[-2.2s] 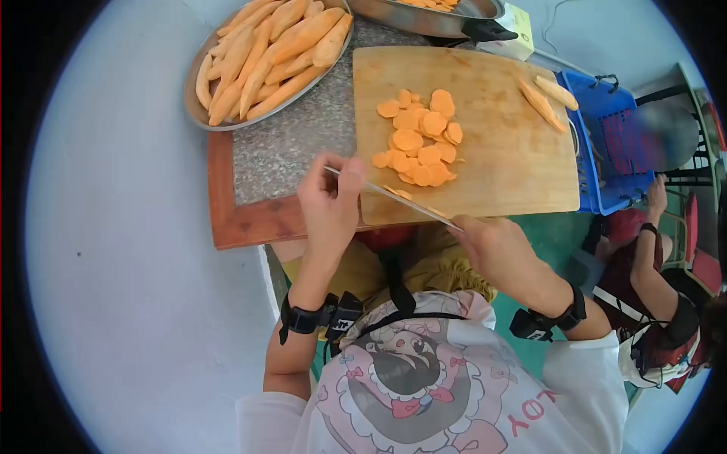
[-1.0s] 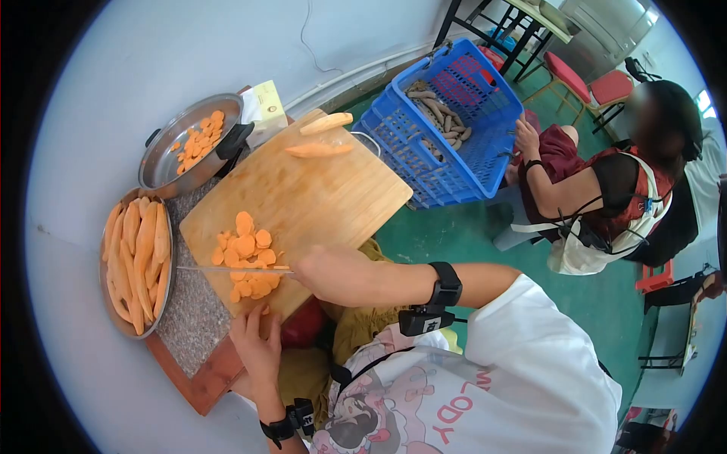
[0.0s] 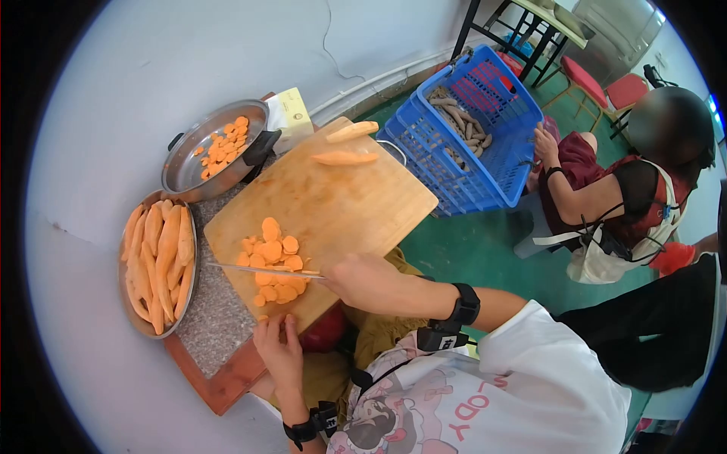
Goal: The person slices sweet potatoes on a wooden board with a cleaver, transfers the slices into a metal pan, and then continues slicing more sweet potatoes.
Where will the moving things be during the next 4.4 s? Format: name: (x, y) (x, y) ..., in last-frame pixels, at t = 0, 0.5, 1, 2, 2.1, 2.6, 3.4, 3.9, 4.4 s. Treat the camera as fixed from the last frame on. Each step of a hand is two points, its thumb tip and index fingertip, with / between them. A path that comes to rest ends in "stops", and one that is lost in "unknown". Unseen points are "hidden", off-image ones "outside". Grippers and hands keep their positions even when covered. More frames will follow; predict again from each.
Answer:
steel cleaver with black handle: (276, 271) (275, 278) (275, 285) (311, 287) (309, 289) (310, 287) (302, 286) (349, 220) (321, 248)
left hand: (291, 322)/(283, 316) (287, 319)/(277, 309) (248, 334)/(251, 329) (277, 278)/(272, 273) (274, 265)/(268, 261) (250, 240)/(242, 240) (236, 248)/(229, 252) (299, 312)/(245, 279) (270, 259)/(235, 246)
right hand: (329, 283)/(339, 284) (332, 290)/(336, 288) (323, 291)/(329, 285) (348, 273)/(338, 265) (350, 273)/(340, 265) (355, 272)/(347, 263) (350, 267)/(340, 257) (373, 224)/(385, 244) (335, 254)/(342, 272)

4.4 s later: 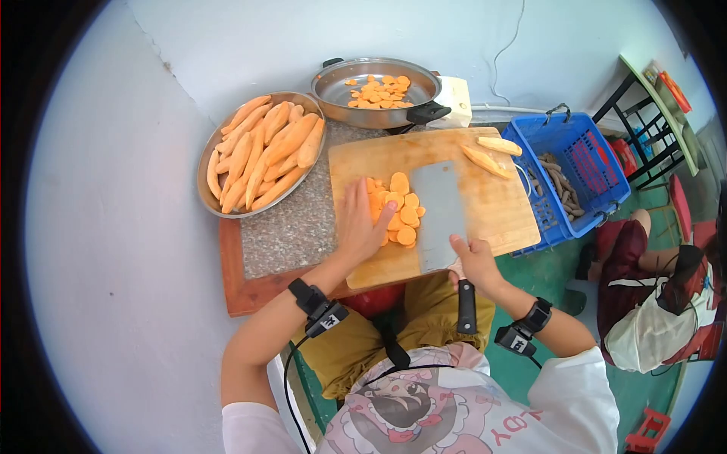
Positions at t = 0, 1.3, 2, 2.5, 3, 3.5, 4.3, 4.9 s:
steel cleaver with black handle: (442, 222) (421, 123) (393, 59) (432, 66) (453, 159) (443, 180) (451, 216) (419, 218)
pile of sweet potato slices: (396, 211) (393, 87) (377, 96) stops
small handful of sweet potato slices: hidden (368, 231) (368, 231) (368, 231) (375, 250) hidden hidden (361, 77)
left hand: (395, 206)/(364, 178) (428, 106)/(382, 65) (378, 58)/(361, 41) (394, 163)/(382, 151) (388, 254)/(385, 238) (372, 236)/(358, 220) (347, 213)/(335, 222) (373, 57)/(356, 74)
right hand: (452, 234)/(446, 252) (424, 115)/(423, 139) (403, 59)/(414, 73) (456, 72)/(468, 94) (482, 177)/(486, 189) (473, 200)/(483, 211) (482, 235)/(494, 230) (445, 241)/(454, 221)

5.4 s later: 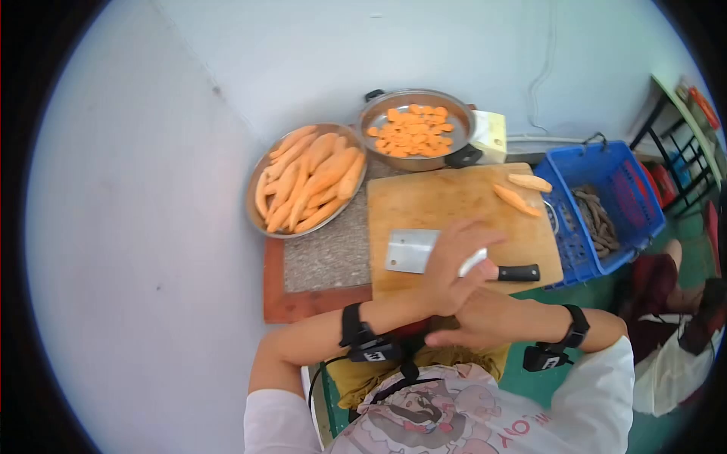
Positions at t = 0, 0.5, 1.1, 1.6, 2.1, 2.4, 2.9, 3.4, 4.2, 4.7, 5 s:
steel cleaver with black handle: (423, 252) (423, 252) (423, 252) (441, 253) (440, 254) (433, 249) (444, 270) (435, 262) (429, 278) (422, 264) (424, 272)
peeled tapered sweet potato: (517, 201) (517, 200) (367, 254) (325, 271) (289, 289) (314, 294) (399, 289) (404, 288) stops
left hand: (486, 265)/(495, 237) (410, 267)/(414, 271) (376, 254)/(367, 238) (325, 275)/(332, 281) (288, 295)/(299, 305) (319, 295)/(319, 293) (407, 296)/(393, 277) (411, 292)/(397, 285) (411, 293)/(398, 291) stops
right hand: (429, 342)/(429, 306) (518, 213)/(523, 210) (471, 263)/(470, 255) (472, 282)/(474, 268) (478, 278)/(472, 255) (468, 278)/(469, 266) (473, 288)/(473, 287) (471, 291)/(463, 279) (469, 303)/(463, 291) (461, 290)/(454, 281) (468, 296)/(461, 289)

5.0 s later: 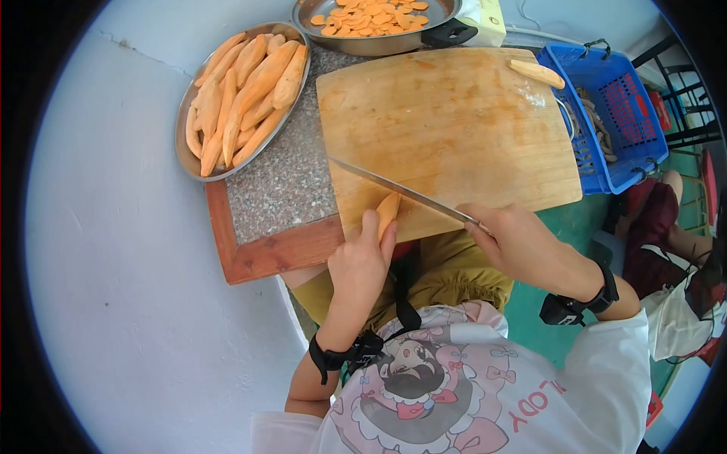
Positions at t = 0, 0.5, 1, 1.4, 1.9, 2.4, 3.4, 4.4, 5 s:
steel cleaver with black handle: (409, 193) (406, 189) (408, 192) (410, 196) (404, 187) (407, 200) (405, 205) (380, 194) (395, 210)
right hand: (479, 229)/(466, 216) (466, 218)/(463, 216) (473, 225)/(463, 215) (472, 227)/(467, 221) (466, 219)/(465, 219) (471, 231)/(472, 228) (466, 235)/(458, 223) (447, 228)/(444, 220) (473, 247)/(463, 232)

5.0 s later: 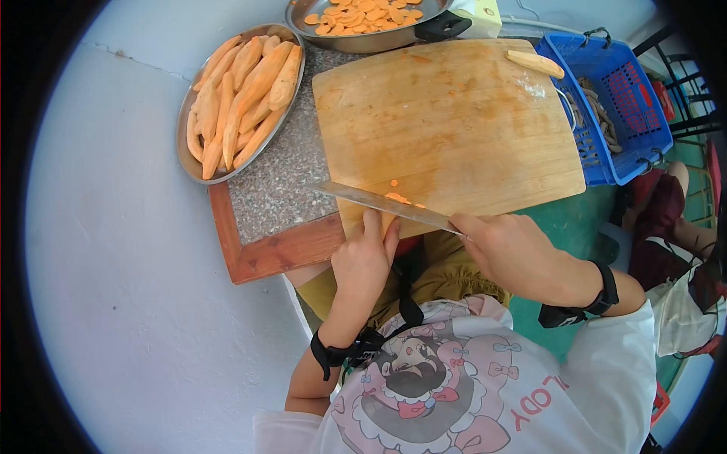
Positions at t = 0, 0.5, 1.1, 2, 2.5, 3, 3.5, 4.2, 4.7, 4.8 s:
steel cleaver with black handle: (393, 208) (393, 206) (404, 195) (387, 209) (388, 207) (379, 188) (388, 212) (375, 206) (372, 188) (379, 188)
right hand: (472, 243)/(462, 228) (469, 242)/(460, 226) (453, 220)/(449, 209) (468, 248)/(459, 231) (466, 246)/(459, 229) (446, 223)/(443, 216) (468, 250)/(461, 235) (455, 244)/(452, 235) (434, 222)/(434, 216) (445, 221)/(445, 215)

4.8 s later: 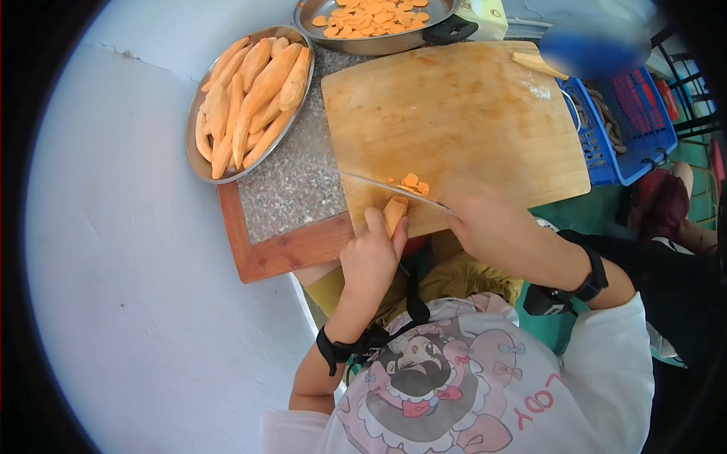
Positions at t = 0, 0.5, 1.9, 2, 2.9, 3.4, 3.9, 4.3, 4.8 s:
steel cleaver with black handle: (389, 187) (394, 212) (401, 196) (401, 199) (381, 190) (387, 203) (375, 197) (380, 187) (392, 210)
left hand: (404, 220)/(378, 227) (401, 224)/(371, 206) (391, 223)/(368, 214) (387, 222)/(367, 217) (387, 221)/(371, 226) (385, 220)/(369, 228) (391, 225)/(373, 227) stops
right hand: (453, 220)/(453, 214) (479, 249)/(474, 237) (465, 231)/(470, 232) (464, 232)/(470, 233) (436, 217)/(441, 217) (453, 232)/(460, 232) (439, 221)/(443, 218) (439, 214)/(448, 214) (464, 240)/(468, 238)

